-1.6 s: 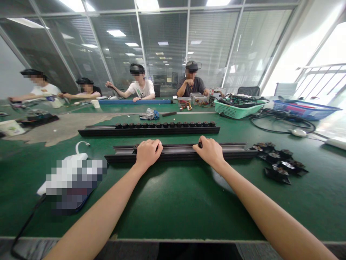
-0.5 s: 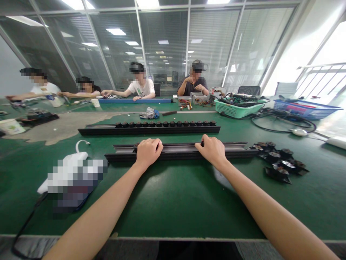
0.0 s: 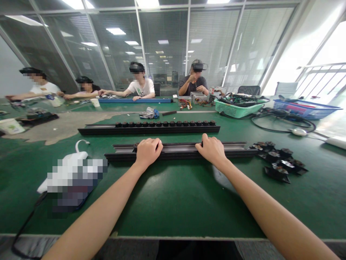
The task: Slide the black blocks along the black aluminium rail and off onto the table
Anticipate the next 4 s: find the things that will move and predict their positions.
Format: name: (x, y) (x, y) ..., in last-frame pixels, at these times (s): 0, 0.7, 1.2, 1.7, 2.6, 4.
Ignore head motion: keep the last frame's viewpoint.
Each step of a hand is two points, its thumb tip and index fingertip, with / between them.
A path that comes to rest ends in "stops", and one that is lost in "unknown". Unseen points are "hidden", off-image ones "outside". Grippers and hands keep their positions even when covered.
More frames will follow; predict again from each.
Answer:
black plastic block: (203, 144) (206, 144) (206, 144) (208, 143) (210, 143) (214, 143)
right hand: (201, 143)/(203, 142) (201, 145)/(204, 143) (202, 144)/(203, 144) (204, 143)/(205, 144) (205, 143)/(207, 143) (211, 143)/(211, 143)

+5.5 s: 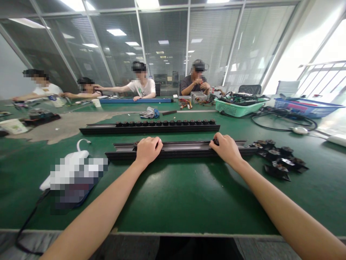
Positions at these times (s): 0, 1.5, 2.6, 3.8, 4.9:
right hand: (213, 141)/(214, 142) (215, 141)/(217, 141) (215, 142)/(219, 142) (215, 143)/(219, 142) (217, 143)/(222, 141)

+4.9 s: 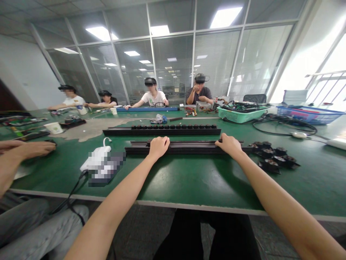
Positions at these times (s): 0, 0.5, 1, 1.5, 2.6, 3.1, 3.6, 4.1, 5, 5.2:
black plastic block: (221, 141) (222, 141) (222, 141) (222, 141) (222, 141) (223, 140) (223, 141) (226, 141) (228, 141) (230, 141)
right hand: (217, 141)/(222, 140) (218, 141)/(223, 141) (218, 141)/(224, 141) (218, 141)/(224, 141) (218, 142)/(225, 141) (219, 141)/(225, 141) (220, 141)/(225, 142) (223, 142)/(228, 142) (224, 142)/(231, 141) (225, 142)/(233, 141)

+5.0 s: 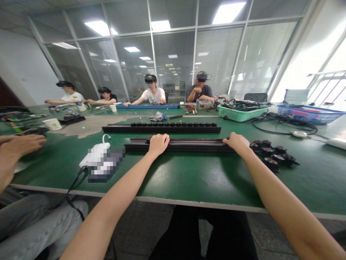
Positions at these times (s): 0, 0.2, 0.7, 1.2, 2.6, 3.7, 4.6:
black plastic block: (228, 139) (229, 139) (233, 139) (235, 139) (248, 141) hidden (257, 143)
left hand: (168, 136)/(167, 140) (168, 136)/(167, 140) (168, 137)/(167, 140) (168, 137)/(167, 140) (168, 137)/(167, 141) (168, 137)/(166, 140) (160, 135)/(158, 140)
right hand: (224, 140)/(231, 139) (225, 140)/(232, 139) (229, 140)/(236, 139) (231, 140)/(238, 139) (241, 140)/(251, 137) (254, 136)/(259, 133) (162, 141)/(161, 139)

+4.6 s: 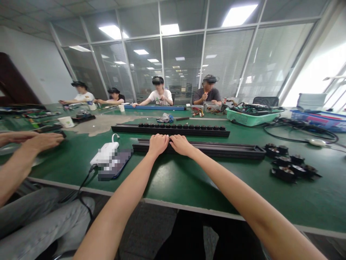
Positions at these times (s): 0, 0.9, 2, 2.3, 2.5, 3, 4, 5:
black plastic block: (171, 141) (175, 142) (181, 142) (185, 142) (187, 142) (191, 142) (195, 142) (198, 142)
right hand: (170, 142)/(169, 140) (174, 143)/(172, 141) (180, 143)/(179, 141) (183, 143)/(181, 141) (185, 143)/(183, 142) (188, 144)/(187, 141) (192, 142)/(192, 144) (193, 143)/(196, 145)

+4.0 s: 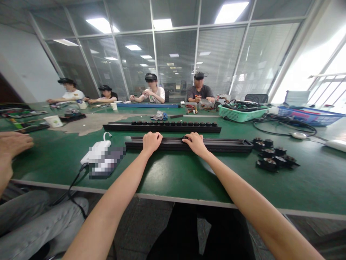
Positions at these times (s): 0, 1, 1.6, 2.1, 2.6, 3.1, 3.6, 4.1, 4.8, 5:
black plastic block: (187, 138) (190, 139) (193, 138) (196, 138) (198, 138) (199, 138) (200, 137) (203, 138) stops
right hand: (184, 139)/(184, 140) (185, 139)/(188, 141) (189, 139)/(192, 140) (191, 138)/(195, 139) (193, 137)/(197, 139) (195, 137)/(199, 138) (196, 141)/(199, 138) (198, 139)/(200, 139) (201, 138)/(202, 139) (201, 139)/(203, 139)

